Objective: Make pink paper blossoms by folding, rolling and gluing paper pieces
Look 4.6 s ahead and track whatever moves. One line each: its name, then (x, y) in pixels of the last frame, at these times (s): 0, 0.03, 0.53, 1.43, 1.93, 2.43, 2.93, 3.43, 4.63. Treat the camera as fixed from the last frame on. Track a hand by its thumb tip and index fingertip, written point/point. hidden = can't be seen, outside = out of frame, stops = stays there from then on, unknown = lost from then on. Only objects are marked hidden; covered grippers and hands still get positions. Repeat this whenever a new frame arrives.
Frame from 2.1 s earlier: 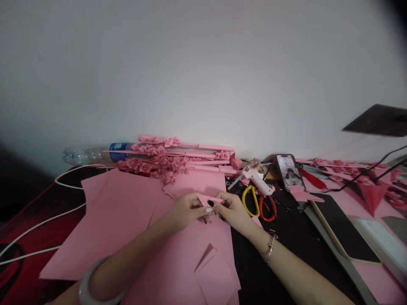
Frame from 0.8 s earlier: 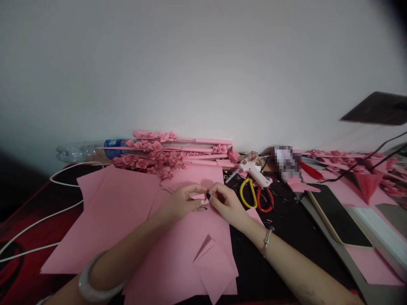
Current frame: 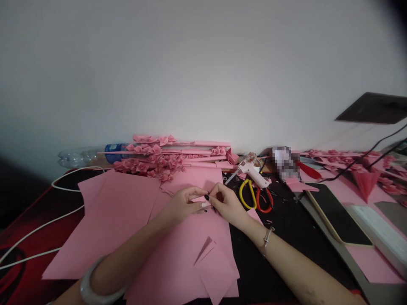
left hand: (212, 205)/(207, 195) (212, 205)/(207, 195) (209, 206)/(207, 193) (213, 207)/(206, 200) (212, 207)/(206, 201) (211, 205)/(203, 196) (211, 207)/(204, 195) (208, 201)/(206, 188) (210, 199)/(203, 211)
right hand: (208, 196)/(212, 199) (208, 196)/(212, 199) (210, 188)/(214, 196) (208, 195)/(218, 205) (209, 195)/(217, 205) (207, 197)/(215, 207) (210, 199)/(214, 209) (210, 192)/(216, 205) (213, 193)/(204, 194)

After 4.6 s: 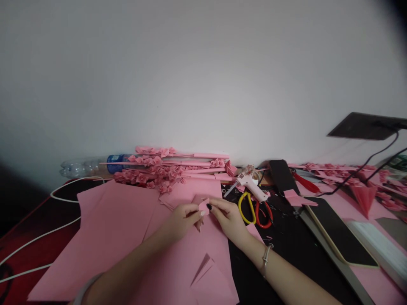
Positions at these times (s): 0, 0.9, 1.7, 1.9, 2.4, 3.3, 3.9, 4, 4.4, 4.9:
small folded pink paper piece: (204, 207) (201, 207) (200, 207) (200, 207) (198, 206) (203, 217) (204, 220) (204, 218) (204, 214) (204, 207)
left hand: (208, 212)/(201, 225) (206, 204)/(206, 209) (205, 202)/(205, 209) (206, 205)/(206, 211) (206, 211)/(205, 212) (209, 223)/(207, 231) (211, 228)/(207, 231) (211, 226)/(207, 229) (212, 220)/(206, 228) (206, 208)/(204, 211)
right hand: (211, 205)/(202, 206) (213, 209)/(198, 204) (213, 214)/(198, 207) (214, 214)/(198, 207) (215, 213)/(200, 207) (207, 211)/(214, 223) (207, 213)/(214, 224) (208, 212)/(215, 223) (207, 209)/(215, 222) (207, 206)/(211, 222)

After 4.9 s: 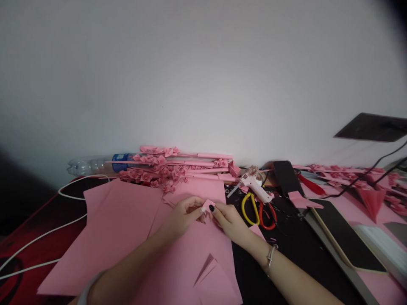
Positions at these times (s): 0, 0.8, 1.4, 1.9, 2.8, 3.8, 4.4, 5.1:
small folded pink paper piece: (208, 207) (206, 207) (206, 210) (205, 209) (206, 210) (202, 206) (207, 213) (207, 217)
left hand: (210, 208)/(208, 211) (206, 209)/(208, 204) (207, 209)/(209, 208) (208, 209)/(209, 209) (210, 209)/(207, 207) (206, 204)/(203, 202) (210, 213)/(208, 210) (210, 215)/(207, 210)
right hand: (211, 206)/(215, 222) (215, 207)/(204, 199) (213, 206)/(202, 199) (213, 207)/(203, 201) (215, 207)/(206, 204) (217, 214)/(200, 201) (212, 205)/(216, 215) (212, 210)/(219, 219)

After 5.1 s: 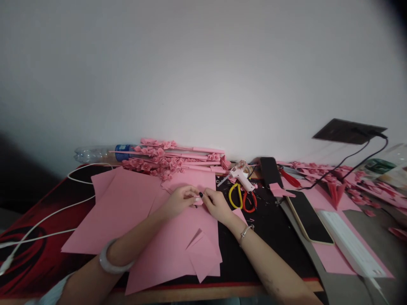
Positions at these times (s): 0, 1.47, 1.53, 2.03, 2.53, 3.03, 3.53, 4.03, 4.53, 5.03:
small folded pink paper piece: (198, 201) (200, 193) (200, 193) (199, 194) (198, 192) (198, 192) (200, 191) (200, 195) stops
left hand: (201, 199)/(199, 195) (199, 194)/(202, 192) (199, 194)/(202, 194) (199, 194)/(203, 193) (198, 193)/(201, 189) (197, 191)/(201, 193) (199, 191)/(202, 190) (201, 189)/(196, 203) (203, 193)/(195, 205) (202, 196)/(194, 208)

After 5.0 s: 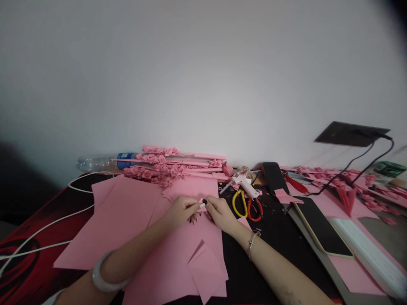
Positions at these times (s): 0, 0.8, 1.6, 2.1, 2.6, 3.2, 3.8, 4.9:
left hand: (204, 204)/(196, 217) (207, 207)/(200, 218) (203, 204)/(195, 214) (205, 219)/(202, 218) (202, 200)/(201, 202) (200, 200)/(198, 208) (198, 203)/(196, 210) (201, 203)/(202, 207)
right hand: (206, 202)/(210, 213) (205, 201)/(211, 213) (205, 197)/(213, 211) (201, 206)/(210, 215) (205, 199)/(210, 212) (206, 200)/(211, 209) (208, 202)/(208, 208) (209, 200)/(202, 199)

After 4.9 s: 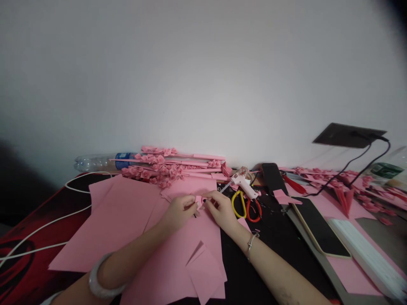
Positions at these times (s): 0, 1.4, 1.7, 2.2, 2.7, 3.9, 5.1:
left hand: (200, 204)/(200, 208) (200, 199)/(196, 202) (201, 200)/(199, 202) (206, 207)/(200, 210) (202, 201)/(201, 198) stops
right hand: (208, 200)/(201, 200) (205, 209)/(192, 195) (206, 199)/(201, 197) (205, 201)/(209, 211) (208, 196)/(213, 206) (204, 201)/(203, 212) (204, 203)/(201, 210)

